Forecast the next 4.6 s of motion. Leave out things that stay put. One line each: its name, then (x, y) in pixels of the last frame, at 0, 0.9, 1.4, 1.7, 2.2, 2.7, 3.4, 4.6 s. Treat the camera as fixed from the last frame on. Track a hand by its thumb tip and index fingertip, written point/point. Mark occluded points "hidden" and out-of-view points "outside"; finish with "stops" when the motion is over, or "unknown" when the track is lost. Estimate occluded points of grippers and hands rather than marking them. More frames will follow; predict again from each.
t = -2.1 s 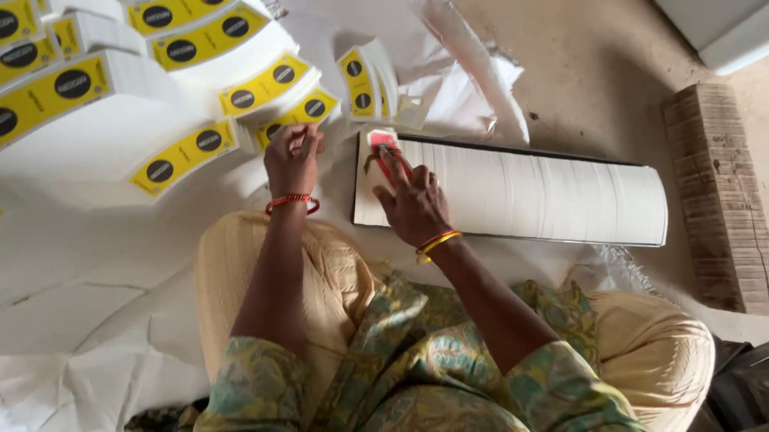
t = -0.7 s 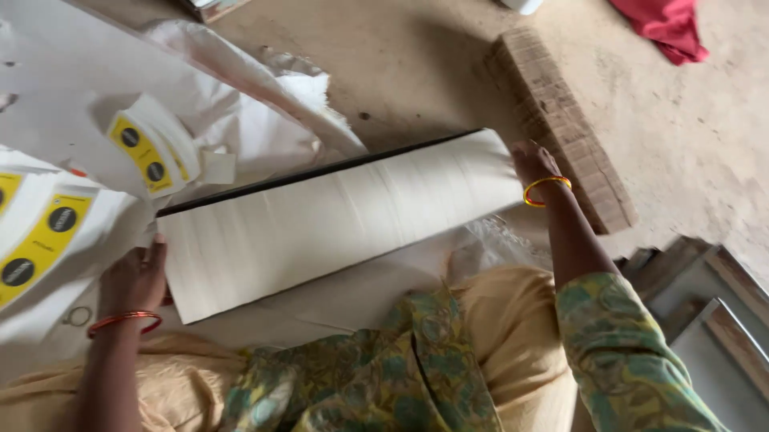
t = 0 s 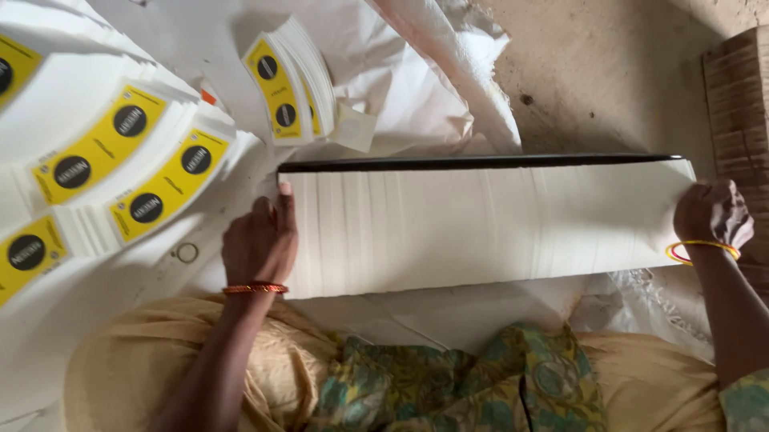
metal tray packed with white paper cup blanks: (487, 226) (464, 240) (443, 232) (458, 235) (467, 234) (480, 253) (467, 243) (469, 221)
thin bunch of yellow Nescafe cup blanks: (274, 90) (274, 90) (275, 70) (259, 56) (441, 201) (543, 214) (736, 208) (758, 181)
left hand: (284, 185)/(278, 223) (293, 178)/(272, 205) (296, 174)/(276, 206) (299, 174)/(277, 205) (289, 176)/(270, 202) (287, 187)/(269, 216) (281, 189)/(267, 221) (291, 190)/(273, 233)
right hand: (708, 185)/(707, 192) (253, 81)/(281, 34) (274, 81)/(291, 40) (269, 68)/(277, 27) (462, 220)/(458, 201) (545, 230)/(556, 214) (742, 214)/(757, 188) (743, 155)/(747, 160)

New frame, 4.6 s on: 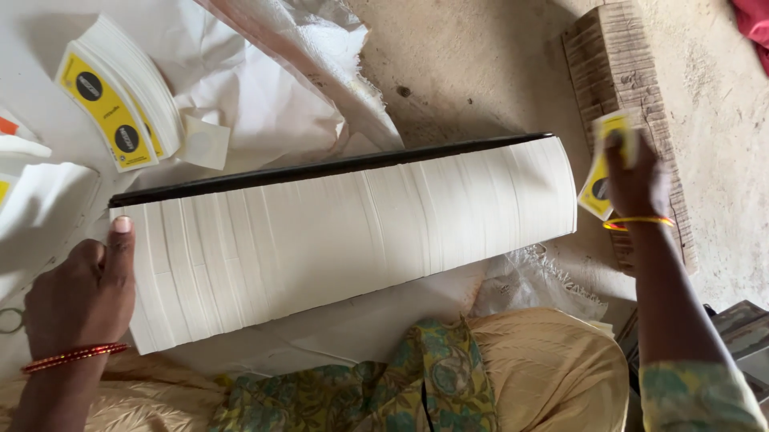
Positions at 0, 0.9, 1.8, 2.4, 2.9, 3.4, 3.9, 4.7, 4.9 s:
metal tray packed with white paper cup blanks: (351, 238) (351, 241) (337, 235) (339, 232) (344, 231) (339, 230) (333, 232) stops
thin bunch of yellow Nescafe cup blanks: (608, 166) (596, 172) (579, 172) (567, 171) (571, 174) (573, 171) (570, 169) (569, 162) (569, 161)
left hand: (120, 232)/(110, 286) (120, 237)/(112, 286) (127, 229)/(107, 283) (122, 228)/(111, 275) (106, 234)/(95, 282) (110, 229)/(100, 278) (109, 231)/(95, 283) (95, 225)/(92, 269) (98, 218)/(90, 259)
right hand: (595, 143)/(600, 146) (584, 168)/(597, 152) (564, 154)/(571, 146) (556, 156)/(566, 143) (562, 149)/(566, 146) (559, 145)/(564, 141) (563, 151)/(568, 158) (564, 152)/(573, 166) (560, 160)/(573, 166)

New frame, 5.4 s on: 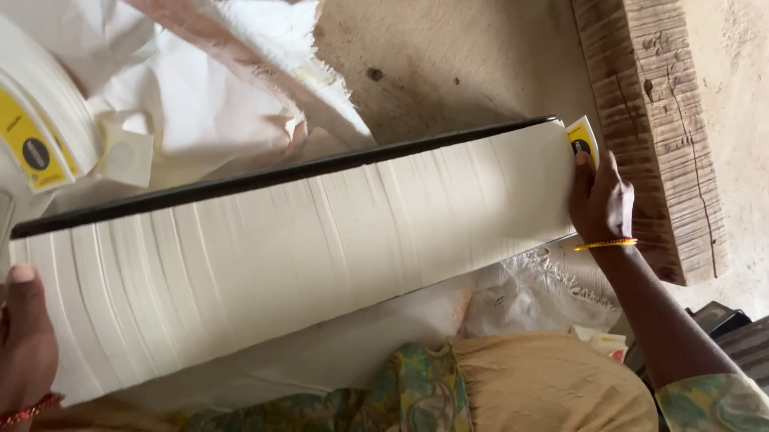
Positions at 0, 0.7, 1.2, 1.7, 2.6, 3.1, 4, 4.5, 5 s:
metal tray packed with white paper cup blanks: (306, 252) (306, 249) (309, 245) (325, 251) (320, 247) (308, 246) (320, 249) (314, 247) (322, 248)
red and white tied paper bundle: (604, 346) (604, 346) (604, 346) (604, 346) (604, 346) (611, 412) (718, 204) (620, 217) (716, 224)
thin bunch of yellow Nescafe cup blanks: (583, 162) (577, 171) (577, 173) (600, 209) (586, 200) (585, 214) stops
left hand: (35, 281)/(44, 338) (28, 271)/(32, 318) (20, 267)/(37, 316) (88, 272)/(9, 258) (99, 259)/(18, 247) (82, 264)/outside (89, 271)/(2, 256) (85, 271)/outside (84, 269)/outside
right hand: (578, 159)/(587, 169) (571, 148)/(583, 156) (563, 149)/(577, 155) (572, 174)/(585, 174) (568, 180)/(570, 182) (599, 273)/(613, 259) (624, 206)/(694, 164) (597, 220)/(652, 192) (619, 223)/(683, 192)

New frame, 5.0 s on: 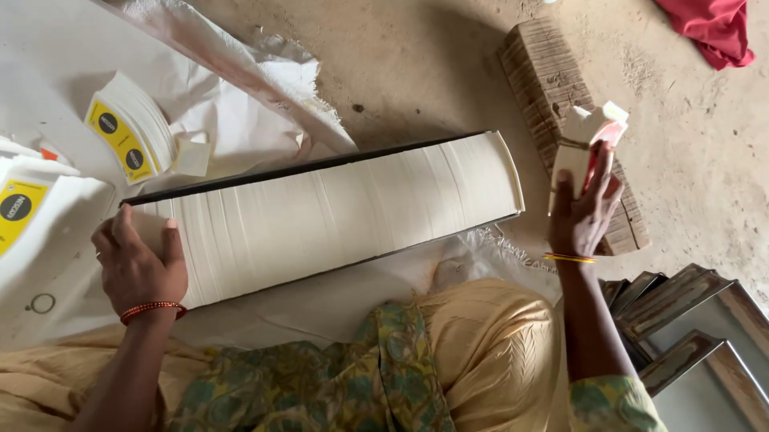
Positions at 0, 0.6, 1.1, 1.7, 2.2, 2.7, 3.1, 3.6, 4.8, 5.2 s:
metal tray packed with white paper cup blanks: (329, 218) (328, 220) (325, 218) (326, 217) (323, 221) (328, 222) (333, 209) (340, 185) (347, 192) (338, 213)
red and white tied paper bundle: (585, 154) (566, 143) (520, 161) (508, 149) (486, 168) (573, 292) (570, 264) stops
left hand: (173, 226)/(124, 210) (169, 226)/(118, 206) (167, 223)/(119, 205) (170, 222)/(119, 200) (173, 223)/(121, 202) (169, 222)/(115, 204) (153, 208)/(133, 236) (137, 201)/(120, 224) (150, 198)/(134, 229) (158, 201)/(134, 235)
right hand: (545, 178)/(582, 148) (545, 161)/(575, 134) (531, 169)/(546, 144) (502, 171)/(522, 135) (490, 177)/(504, 138) (567, 259)/(600, 247) (558, 122)/(560, 126) (563, 105)/(548, 119) (562, 115)/(540, 133) (543, 124)/(518, 143)

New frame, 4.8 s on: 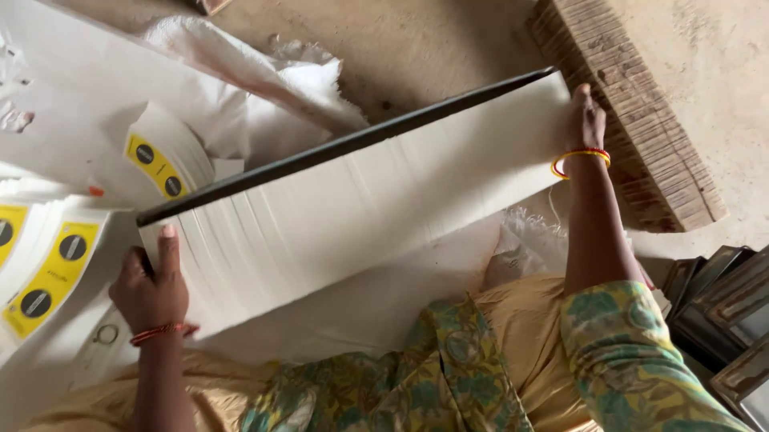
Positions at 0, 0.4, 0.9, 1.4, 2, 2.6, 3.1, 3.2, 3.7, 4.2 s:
metal tray packed with white paper cup blanks: (361, 202) (353, 226) (324, 245) (360, 258) (408, 230) (489, 83) (463, 77) (462, 90) (434, 57) (425, 48)
left hand: (166, 234)/(157, 265) (176, 234)/(159, 270) (183, 233)/(129, 226) (180, 260)/(170, 269) (168, 210)/(139, 230) outside (385, 56)/(319, 51) (393, 50)/(341, 52) (373, 242)/(360, 202) (432, 144)/(391, 104)
right hand: (588, 85)/(565, 108) (567, 98)/(541, 123) (472, 127)/(485, 96) (534, 163)/(567, 125) (580, 164)/(575, 195) (613, 165)/(607, 203) (585, 178)/(579, 210) (570, 186)/(556, 215) (540, 162)/(525, 186) (534, 170)/(521, 185)

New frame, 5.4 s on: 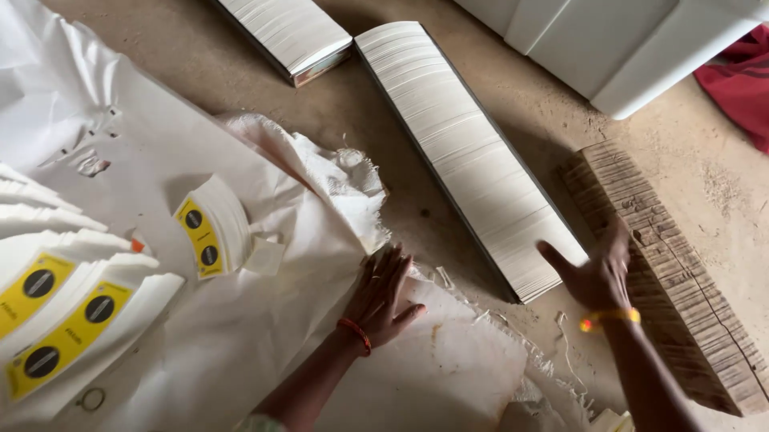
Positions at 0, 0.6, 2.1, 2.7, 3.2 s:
metal tray packed with white paper cup blanks: (469, 162) (466, 182) (390, 6) hidden hidden
left hand: (421, 302)/(404, 252) (423, 320)/(403, 268) (439, 354)/(436, 310) outside outside/(350, 422)
right hand: (543, 249)/(620, 229) (536, 267)/(557, 270) outside/(611, 398) outside outside

